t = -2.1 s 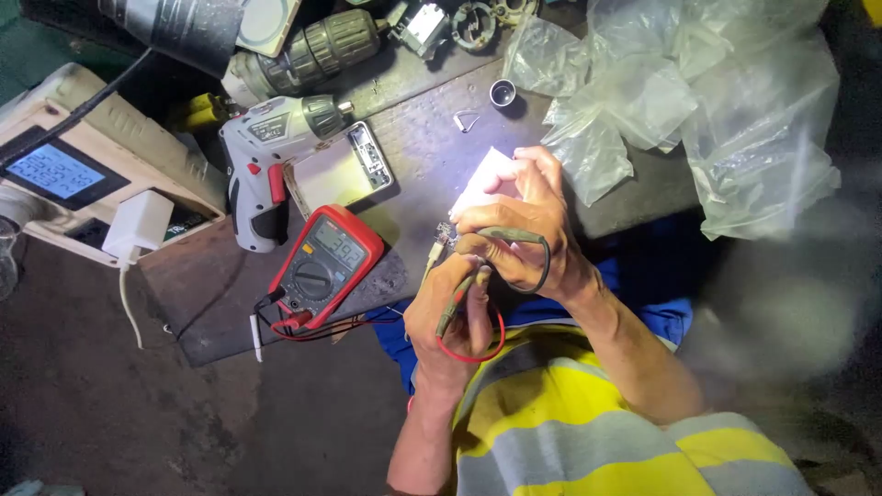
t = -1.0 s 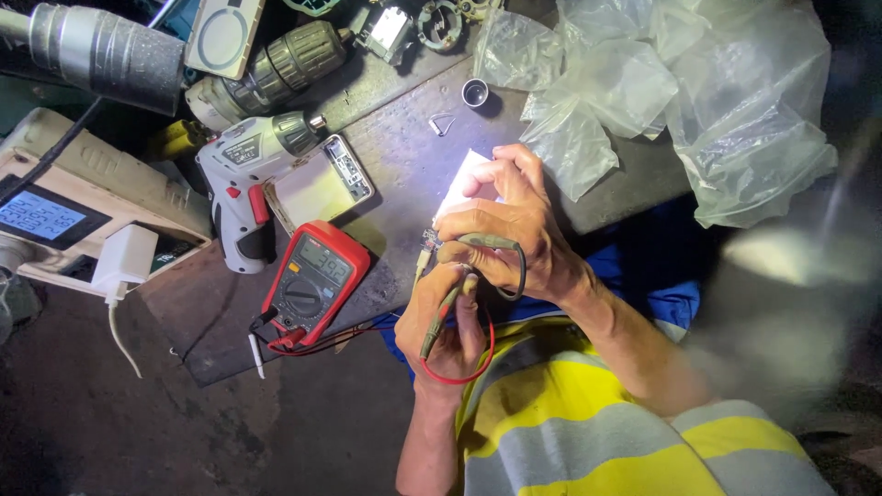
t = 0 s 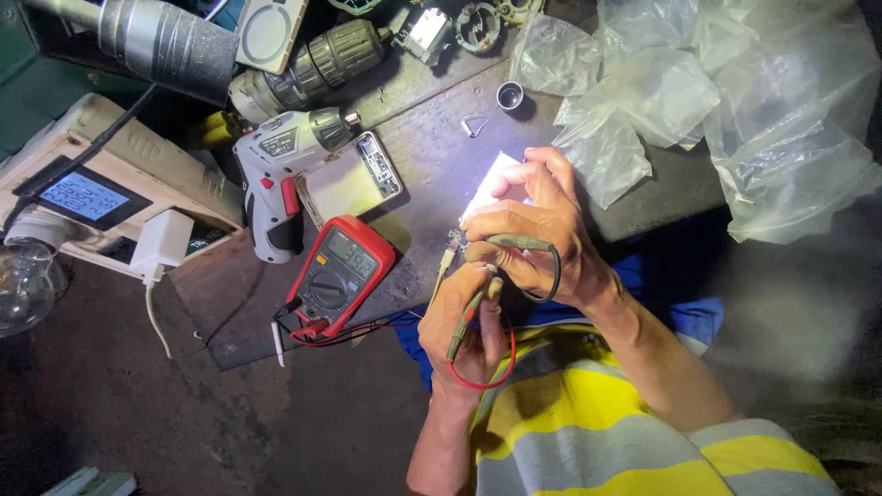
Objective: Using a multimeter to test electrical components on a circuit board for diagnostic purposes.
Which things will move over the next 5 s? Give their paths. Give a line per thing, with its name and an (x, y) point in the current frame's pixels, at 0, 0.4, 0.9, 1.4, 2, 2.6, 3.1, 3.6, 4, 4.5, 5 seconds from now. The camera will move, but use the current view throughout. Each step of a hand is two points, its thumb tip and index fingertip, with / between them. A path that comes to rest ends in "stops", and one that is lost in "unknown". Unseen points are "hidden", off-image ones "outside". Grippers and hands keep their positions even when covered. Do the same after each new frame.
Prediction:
black multimeter probe: (511, 241) (511, 240) (521, 240) (529, 244) (520, 243) stops
left hand: (496, 291)/(490, 274) (496, 290)/(490, 274) (498, 288)/(490, 276) (494, 300)/(488, 286) (491, 294)/(487, 281) (496, 288)/(492, 276) (498, 288)/(490, 277) (496, 284)/(488, 272) (480, 294)/(472, 286) (489, 286)/(477, 277) (492, 285)/(480, 274)

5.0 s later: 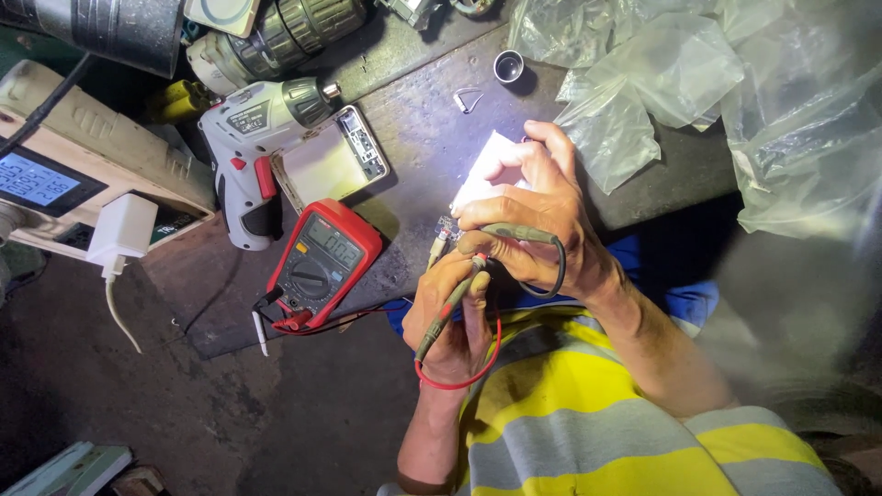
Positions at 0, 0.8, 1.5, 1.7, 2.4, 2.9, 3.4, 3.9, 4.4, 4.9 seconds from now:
red multimeter probe: (451, 304) (452, 300) (455, 297) (455, 299) (456, 299) (451, 328) (426, 323) (416, 312) (397, 284) (401, 282)
black multimeter probe: (511, 230) (515, 229) (518, 229) (523, 228) (523, 228) (580, 216) (594, 227) (549, 245) (532, 277) (530, 281)
left hand: (486, 277)/(473, 265) (485, 276)/(474, 263) (489, 279)/(477, 268) (486, 278)/(474, 267) (487, 281)/(475, 268) (477, 303)/(469, 288) (445, 302)/(431, 290) (439, 281)/(424, 271) (427, 263)/(418, 253) (431, 262)/(422, 248)

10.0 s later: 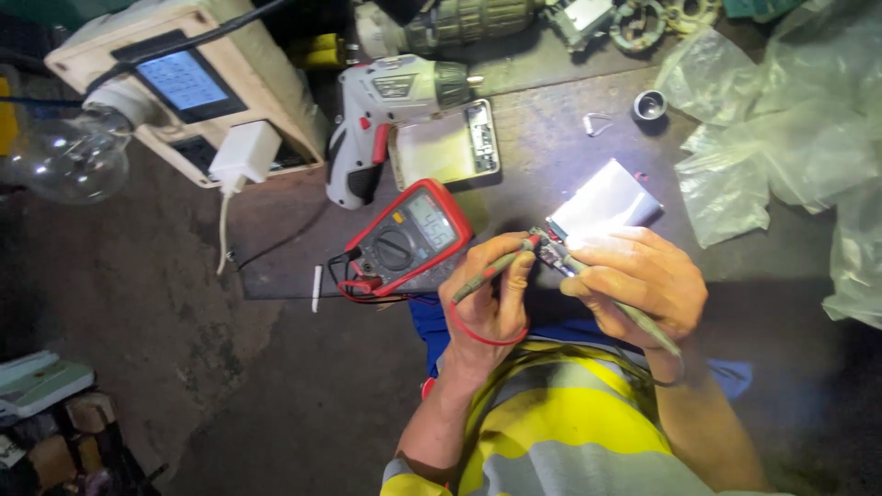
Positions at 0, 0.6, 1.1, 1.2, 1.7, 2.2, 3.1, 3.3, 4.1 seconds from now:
red multimeter probe: (495, 269) (497, 270) (493, 272) (494, 273) (492, 274) (487, 275) (531, 326) (535, 322) (532, 317)
black multimeter probe: (622, 306) (622, 306) (622, 306) (622, 307) (623, 305) (684, 294) stops
left hand: (530, 257)/(523, 248) (532, 257)/(525, 249) (531, 260)/(523, 249) (531, 257)/(524, 249) (532, 259)/(524, 250) (521, 262)/(518, 251) (562, 309)/(555, 295) (564, 305)/(559, 290) (564, 300)/(560, 286)
right hand: (571, 281)/(579, 285) (569, 282)/(579, 280) (570, 283)/(578, 283) (570, 283)/(577, 282) (570, 282)/(577, 279) (614, 289)/(629, 274) (622, 294)/(636, 286) (619, 291)/(634, 284) (614, 286)/(634, 278)

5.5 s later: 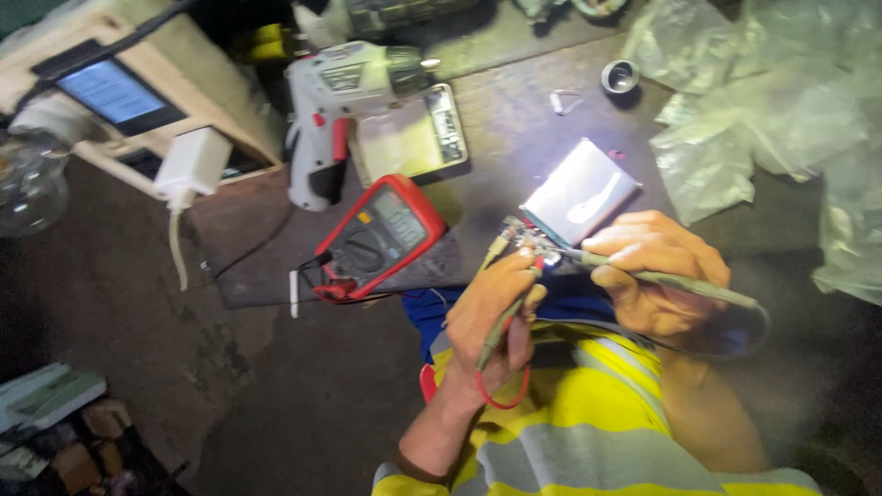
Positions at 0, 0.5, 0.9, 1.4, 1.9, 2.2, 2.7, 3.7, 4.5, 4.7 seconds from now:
left hand: (527, 300)/(533, 279) (534, 291)/(531, 275) (536, 289)/(530, 273) (540, 287)/(533, 271) (540, 286)/(534, 271) (534, 295)/(534, 277) (531, 287)/(527, 277) (537, 288)/(533, 273) stops
right hand: (599, 270)/(614, 261) (588, 272)/(611, 264) (591, 271)/(611, 264) (588, 275)/(610, 265) (590, 275)/(607, 263) (598, 270)/(615, 259) (594, 281)/(617, 268) (586, 284)/(608, 273) stops

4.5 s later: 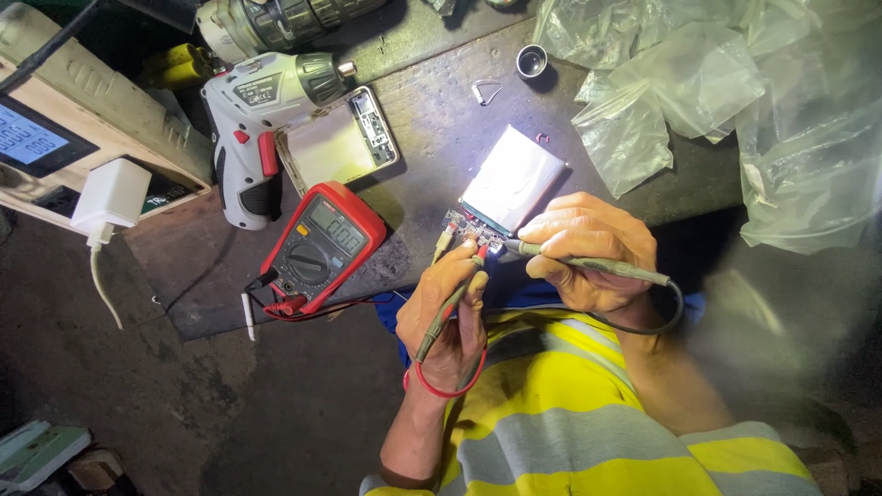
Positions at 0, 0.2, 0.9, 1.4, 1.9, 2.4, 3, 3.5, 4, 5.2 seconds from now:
black multimeter probe: (586, 262) (585, 263) (585, 262) (589, 264) (590, 266) (594, 263) (589, 261) (589, 260) (592, 259) (603, 256)
right hand: (522, 268)/(542, 253) (520, 269)/(542, 256) (521, 267)/(542, 254) (522, 274)/(540, 257) (525, 275)/(544, 259) (535, 275)/(550, 258) (530, 270)/(547, 255) (527, 268)/(544, 255) (529, 270)/(545, 252) (542, 269)/(556, 250)

